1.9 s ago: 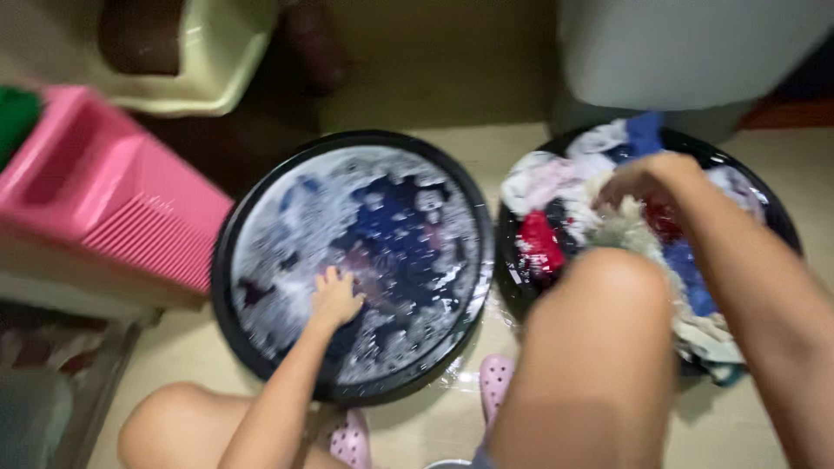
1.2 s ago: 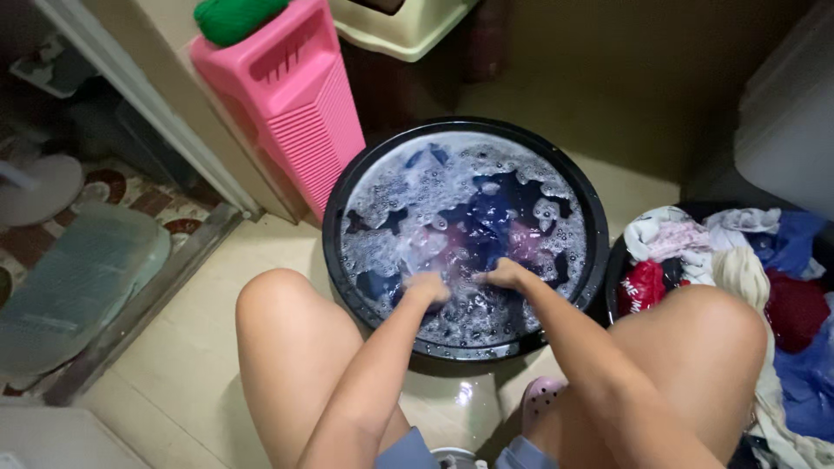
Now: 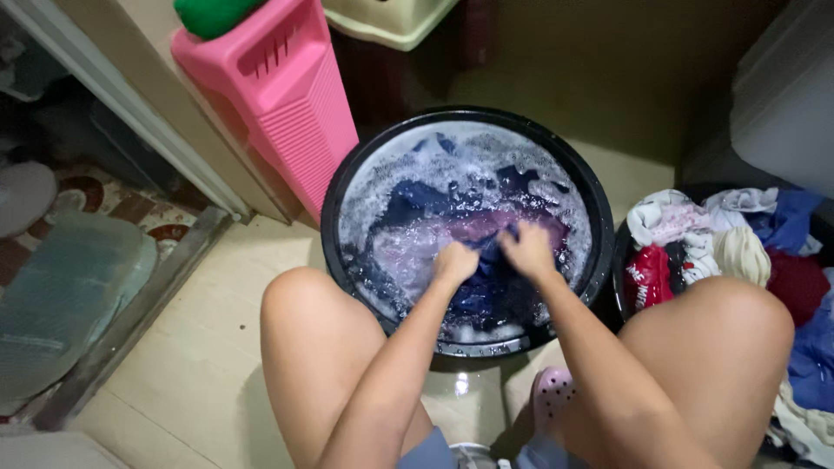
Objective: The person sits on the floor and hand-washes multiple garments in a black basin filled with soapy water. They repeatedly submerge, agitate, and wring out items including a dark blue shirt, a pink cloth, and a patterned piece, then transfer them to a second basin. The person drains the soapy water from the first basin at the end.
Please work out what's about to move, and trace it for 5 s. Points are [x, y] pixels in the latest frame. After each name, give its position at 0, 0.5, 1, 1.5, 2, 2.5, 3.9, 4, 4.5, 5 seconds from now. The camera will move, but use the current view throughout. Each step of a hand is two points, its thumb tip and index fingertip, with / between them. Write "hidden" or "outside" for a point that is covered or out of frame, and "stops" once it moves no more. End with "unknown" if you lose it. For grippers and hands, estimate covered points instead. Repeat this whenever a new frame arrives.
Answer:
dark navy garment: [487, 264] [480, 268] [475, 221] [451, 239] [503, 239] [543, 217] [514, 219] [530, 206] [493, 220] [482, 221]
left hand: [478, 255]/[469, 261] [461, 252]/[464, 256] [474, 210]/[491, 218] [471, 218]/[489, 228] [476, 208]/[482, 216] [481, 208]/[486, 201] [510, 267]/[505, 235] [511, 247]/[507, 225] [500, 180]/[496, 183] [489, 188]/[497, 194]
right hand: [497, 242]/[513, 233] [481, 243]/[482, 233] [456, 191]/[488, 167] [454, 227]/[461, 231] [559, 171]/[538, 186] [669, 174]/[635, 172] [579, 154]/[559, 162] [625, 150]/[600, 160] [509, 210]/[485, 203] [459, 251]/[452, 240]

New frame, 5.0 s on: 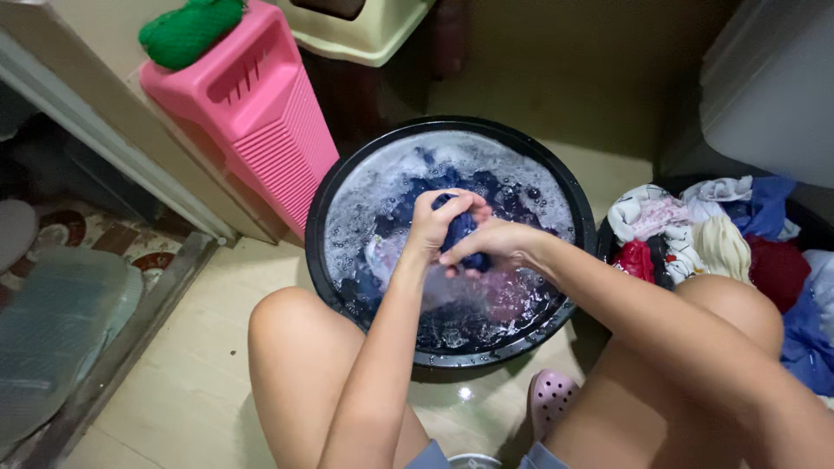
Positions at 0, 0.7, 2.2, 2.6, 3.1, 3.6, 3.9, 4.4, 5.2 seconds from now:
dark navy garment: [460, 232] [460, 235] [813, 336] stops
pink printed tank top: [503, 287] [503, 287] [480, 259] [494, 235] [467, 248] [486, 246] [470, 243] [451, 280] [487, 207]
left hand: [469, 197]/[478, 202] [452, 213]/[454, 221] [421, 307]/[407, 301] [448, 240]/[468, 249] [472, 223]/[493, 230] [438, 230]/[453, 237] [391, 233]/[386, 238] [439, 316]/[427, 291] [441, 231]/[443, 227]
right hand: [444, 262]/[438, 251] [451, 260]/[461, 244] [506, 276]/[508, 272] [495, 195]/[500, 199] [450, 231]/[455, 218] [544, 182]/[540, 201] [535, 211]/[533, 212] [477, 305]/[483, 292] [501, 173]/[515, 143]

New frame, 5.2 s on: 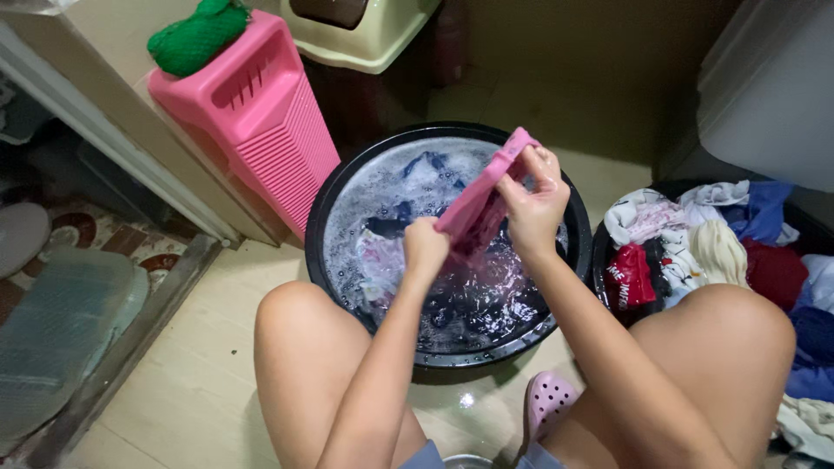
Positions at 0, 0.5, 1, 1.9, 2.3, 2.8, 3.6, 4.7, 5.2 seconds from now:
pink printed tank top: [482, 203] [481, 225] [461, 231] [511, 191] [504, 179] [499, 195] [488, 197] [466, 294] [469, 216]
left hand: [441, 229]/[443, 226] [465, 238]/[459, 241] [441, 203]/[469, 195] [435, 248]/[437, 248] [495, 222]/[489, 197] [483, 212]/[489, 211] [442, 182]/[452, 185] [439, 280]/[436, 282] [403, 117]/[408, 107]
right hand: [496, 170]/[510, 142] [511, 168]/[512, 155] [483, 215]/[474, 214] [534, 158]/[534, 106] [515, 136]/[511, 112] [516, 136]/[503, 128] [534, 133]/[513, 154] [476, 287]/[484, 270] [531, 104]/[530, 91]

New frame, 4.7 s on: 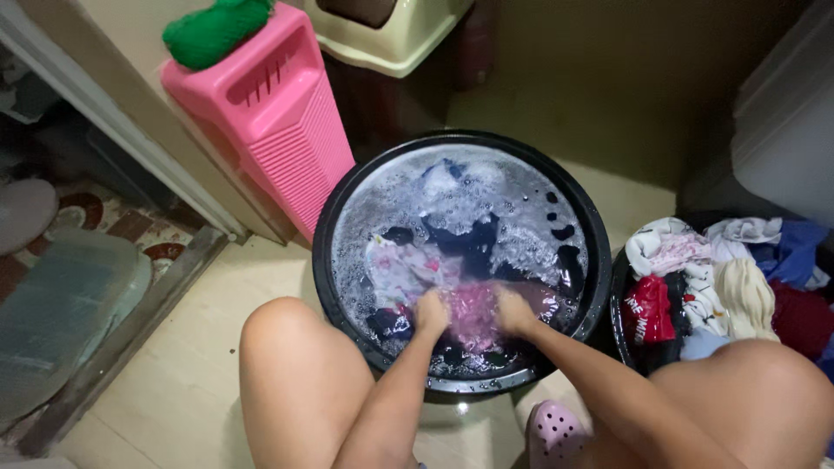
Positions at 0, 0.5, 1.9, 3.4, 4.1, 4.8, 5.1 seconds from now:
pink printed tank top: [472, 314] [500, 419] hidden [509, 254] [477, 301] [471, 303] [592, 278]
left hand: [445, 297]/[442, 298] [426, 138]/[433, 128] [529, 143]/[522, 143] [509, 240]/[510, 204] [490, 229]/[488, 245] [463, 243]/[466, 257] [503, 233]/[488, 226]
right hand: [484, 308]/[493, 291] [573, 140]/[573, 125] [528, 211]/[530, 136] [519, 211]/[503, 234] [450, 296]/[457, 291] [459, 294]/[471, 277] [575, 287]/[588, 239]

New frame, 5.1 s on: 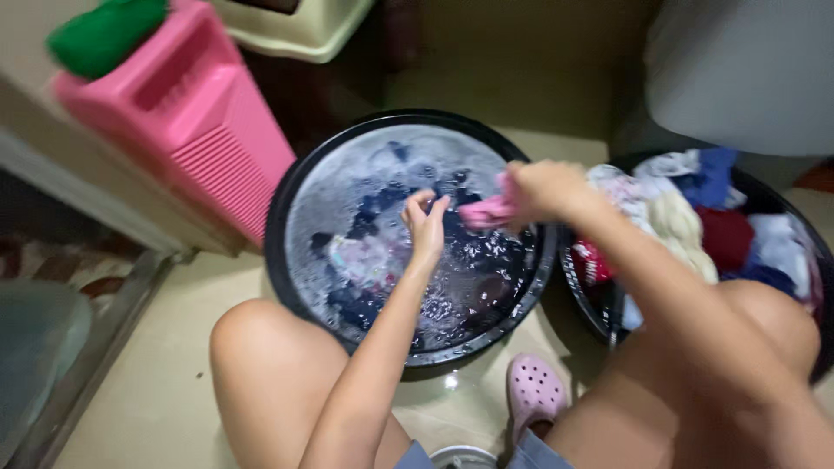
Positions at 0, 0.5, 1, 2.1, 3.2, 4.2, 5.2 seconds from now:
pink printed tank top: [493, 206] [692, 263] stops
white garment with colorful pattern: [366, 259] [366, 259] [369, 267] [376, 239] [412, 252] [439, 243] [449, 239]
left hand: [445, 200]/[431, 197] [471, 245]/[465, 240] [387, 292]/[380, 289] [383, 220]/[405, 215] [415, 257]/[405, 261] [401, 203]/[408, 205] [413, 239]/[400, 230]
right hand: [515, 236]/[520, 191] [608, 212]/[617, 184] [405, 301]/[398, 277] [359, 252]/[380, 233] [423, 244]/[435, 251] [450, 205]/[459, 180] [453, 187]/[454, 189]

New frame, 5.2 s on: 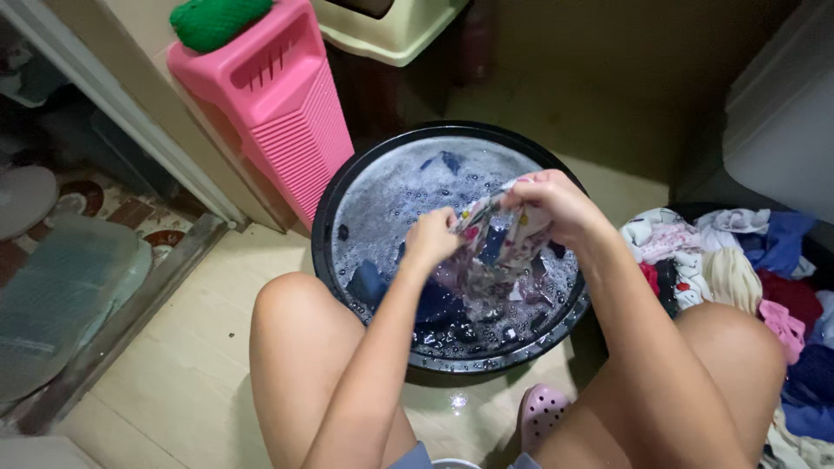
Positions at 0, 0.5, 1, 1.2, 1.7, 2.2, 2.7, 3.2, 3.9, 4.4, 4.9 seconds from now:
white garment with colorful pattern: [502, 248] [500, 218] [458, 235] [471, 238] [500, 206] [452, 236] [483, 225] [484, 238] [464, 286] [480, 233] [474, 261]
left hand: [460, 243]/[449, 232] [443, 205]/[457, 201] [458, 195]/[478, 199] [465, 228]/[474, 211] [420, 215]/[427, 219] [422, 173]/[477, 194] [467, 210]/[462, 205] [426, 237]/[419, 238] [429, 301]/[432, 287] [457, 163]/[453, 168] [476, 273]/[479, 238]
right hand: [514, 199]/[514, 201] [543, 176]/[549, 185] [480, 198]/[469, 217] [484, 191]/[481, 201] [559, 152]/[544, 160] [517, 199]/[527, 202] [544, 162]/[544, 155] [534, 257]/[534, 213] [490, 293]/[491, 280] [573, 159]/[546, 153] [474, 265]/[479, 253]

